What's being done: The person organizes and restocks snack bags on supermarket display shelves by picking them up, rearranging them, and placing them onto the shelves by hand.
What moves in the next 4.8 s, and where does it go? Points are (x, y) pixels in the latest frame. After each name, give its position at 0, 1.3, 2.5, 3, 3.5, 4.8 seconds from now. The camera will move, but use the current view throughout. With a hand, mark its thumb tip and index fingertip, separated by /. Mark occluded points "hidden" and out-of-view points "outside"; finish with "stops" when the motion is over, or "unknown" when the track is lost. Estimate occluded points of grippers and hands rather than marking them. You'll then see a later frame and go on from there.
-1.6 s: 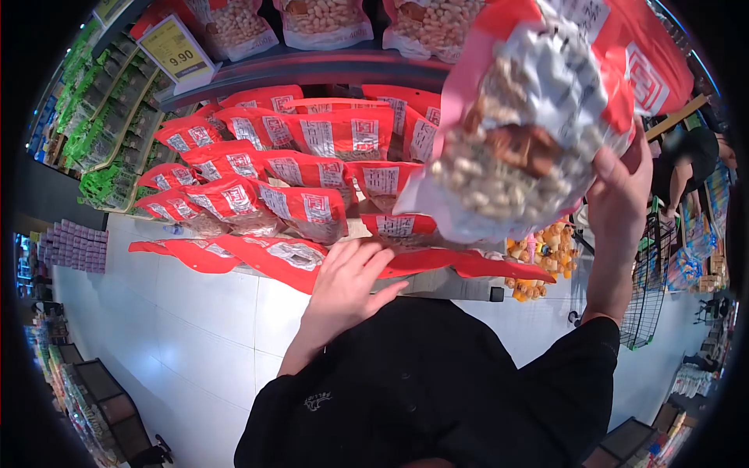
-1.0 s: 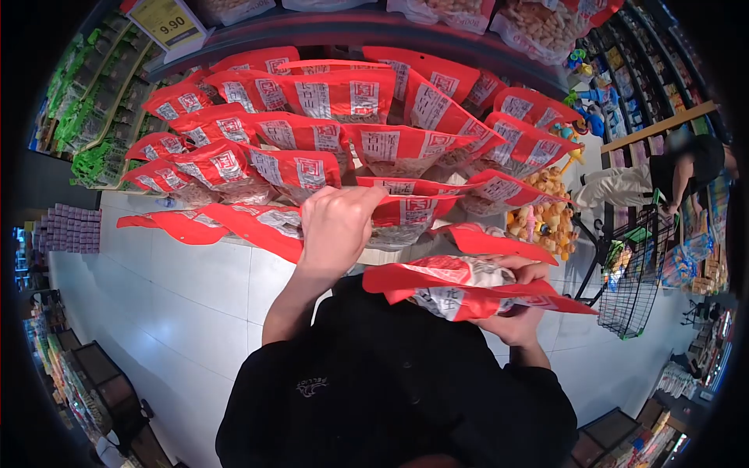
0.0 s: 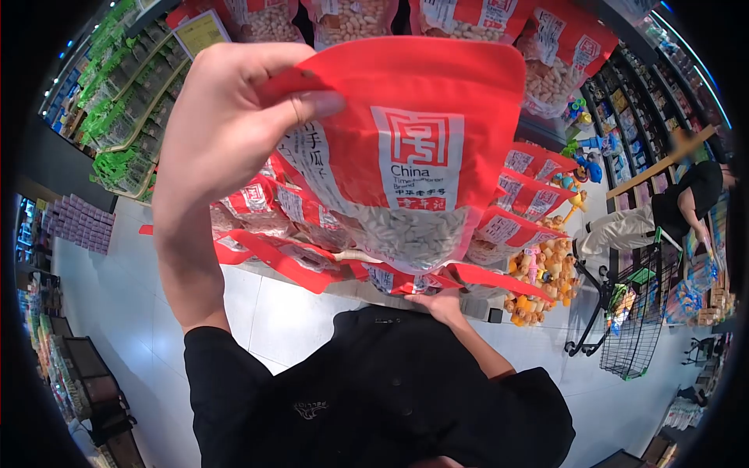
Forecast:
red bag of white sunflower seeds: (398, 152) (469, 7) hidden hidden hidden hidden
left hand: (326, 102)/(339, 80) outside (344, 276)/(344, 268) (348, 278)/(349, 270) (351, 278)/(352, 270) (337, 297)/(330, 301)
right hand: (407, 299)/(429, 279) (485, 170)/(509, 95) unknown

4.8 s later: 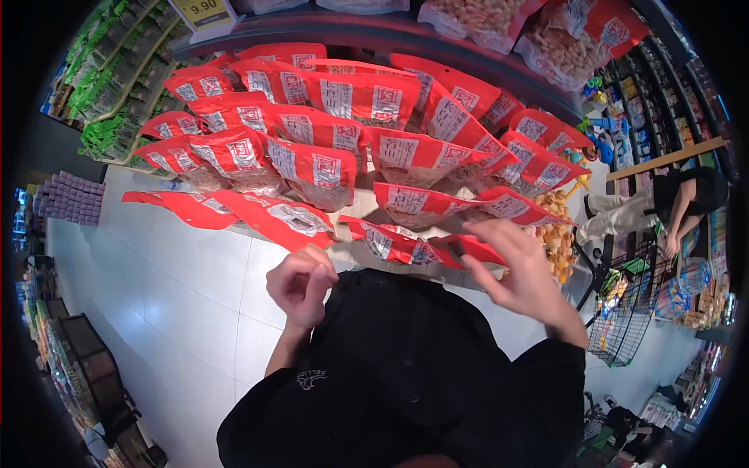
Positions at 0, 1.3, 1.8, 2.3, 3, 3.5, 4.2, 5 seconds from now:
red bag of peanuts: (474, 250) (487, 256) (493, 252) (567, 272) (569, 276) (581, 257) hidden hidden
red bag of dark sunflower seeds: hidden hidden hidden hidden hidden hidden (615, 270) (528, 292)
left hand: (332, 267)/(324, 272) (430, 320)/(437, 303) (537, 193)/(543, 173) unknown
right hand: (477, 260)/(473, 231) (481, 275)/(495, 242) (494, 277)/(504, 249) (558, 305)/(577, 270) (559, 309)/(581, 279) (569, 292)/(581, 269) unknown

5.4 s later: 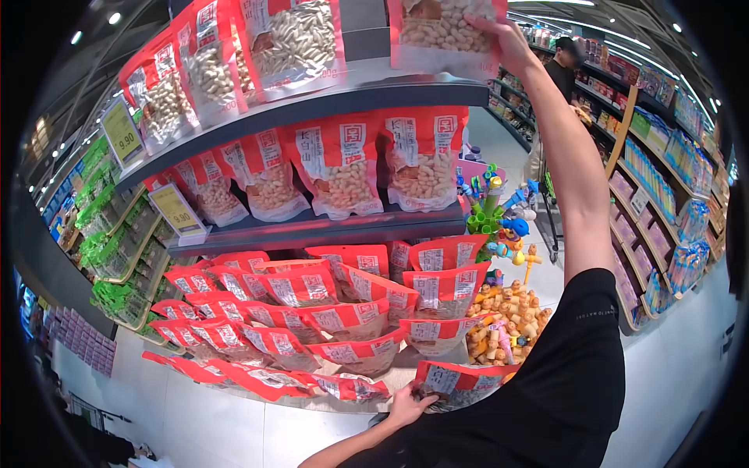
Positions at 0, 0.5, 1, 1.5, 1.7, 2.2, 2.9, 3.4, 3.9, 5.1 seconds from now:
red bag of peanuts: (445, 29) (419, 39) (366, 27) stops
red bag of dark sunflower seeds: (459, 384) (447, 370) (446, 370) (446, 377) (443, 384) (439, 379) (438, 370) (436, 377) (430, 372) (430, 372)
left hand: (435, 396)/(426, 385) (430, 387)/(422, 380) (432, 388)/(422, 384) (426, 389)/(421, 380) (424, 385)/(419, 371) (422, 381)/(409, 370) (416, 384)/(406, 377) (415, 388)/(406, 381) (410, 416)/(400, 401) (340, 404)/(324, 387)
right hand: (473, 20)/(465, 16) (443, 14)/(434, 10) (555, 195)/(548, 185) (455, 392)/(465, 372) (459, 386)/(466, 370) (451, 384)/(457, 366) (452, 383)/(457, 362) (452, 387)/(455, 371) (458, 392)/(465, 372) (371, 407)/(388, 390)

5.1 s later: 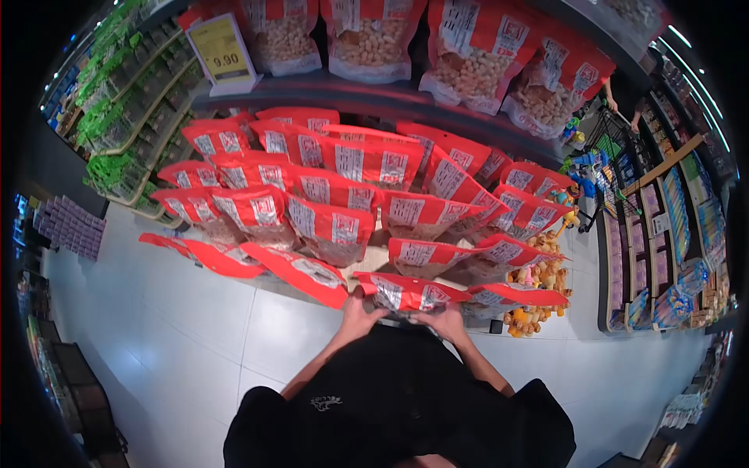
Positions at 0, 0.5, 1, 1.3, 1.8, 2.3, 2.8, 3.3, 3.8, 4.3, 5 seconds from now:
red bag of garlic peanuts: (406, 295) (467, 286) (626, 161) (640, 162) (623, 168) (616, 170) (609, 167) (620, 154) (671, 49) hidden outside
red bag of white sunflower seeds: hidden hidden hidden hidden hidden hidden hidden hidden hidden (129, 12) (243, 204)
left hand: (389, 312)/(373, 289) (421, 335)/(390, 284) outside unknown
right hand: (415, 319)/(431, 302) (463, 347)/(469, 298) (604, 243)/(619, 195) (620, 228)/(635, 195) (601, 227)/(614, 198) (597, 223)/(609, 201) (592, 222)/(604, 198) (602, 206)/(612, 183) (679, 81)/(681, 66) unknown

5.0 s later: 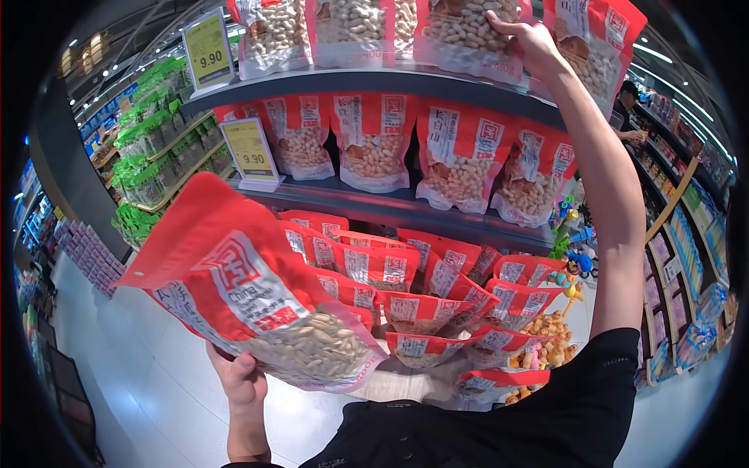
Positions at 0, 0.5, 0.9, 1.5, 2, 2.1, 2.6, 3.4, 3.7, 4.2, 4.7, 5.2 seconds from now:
red bag of white sunflower seeds: (263, 292) (294, 321) (305, 322) (347, 340) (366, 326) (375, 328) (431, 385) (413, 378) (411, 378) (403, 381) (401, 372) (405, 374)
left hand: (245, 359)/(221, 308) (284, 371)/(253, 315) (287, 367)/(257, 316) (325, 375)/(293, 321) (346, 371)/(310, 328) (351, 374)/(316, 332) (403, 392)/(393, 364) (386, 377)/(387, 363) (393, 388)/(384, 368) (387, 388)/(378, 370) (395, 384)/(383, 368) (393, 389)/(376, 371)
right hand: (490, 21)/(492, 27) (489, 18)/(494, 25) (493, 18)/(501, 28) (494, 23)/(495, 30) (498, 177)/(492, 136) (468, 303)/(463, 253) (448, 413)/(461, 388) (433, 392)/(440, 380) (436, 394)/(442, 380) (432, 396)/(436, 380) (427, 393)/(436, 377) (428, 403)/(438, 387)

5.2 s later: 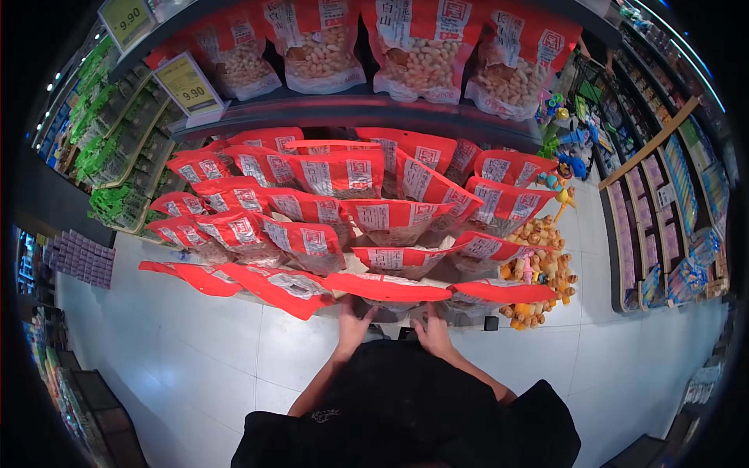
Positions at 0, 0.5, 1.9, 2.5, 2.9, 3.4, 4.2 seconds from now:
red bag of dark sunflower seeds: (497, 296) (497, 296) (490, 297) (489, 295) (488, 295) (550, 326) (649, 180)
red bag of peanuts: (518, 64) (518, 64) (526, 63) (538, 72) (613, 125) (628, 173) (498, 325)
left hand: (376, 309)/(357, 291) (361, 318)/(355, 303) (538, 86)/(472, 40) (539, 85)/(500, 48) (597, 140)/(587, 90) (606, 243)/(590, 212) (490, 343)/(485, 306)
right hand: (416, 321)/(425, 302) (485, 329)/(506, 321) (485, 312)/(491, 292) (486, 311)/(490, 294) (485, 313)/(489, 294) (528, 341)/(532, 320) (626, 208)/(632, 194)

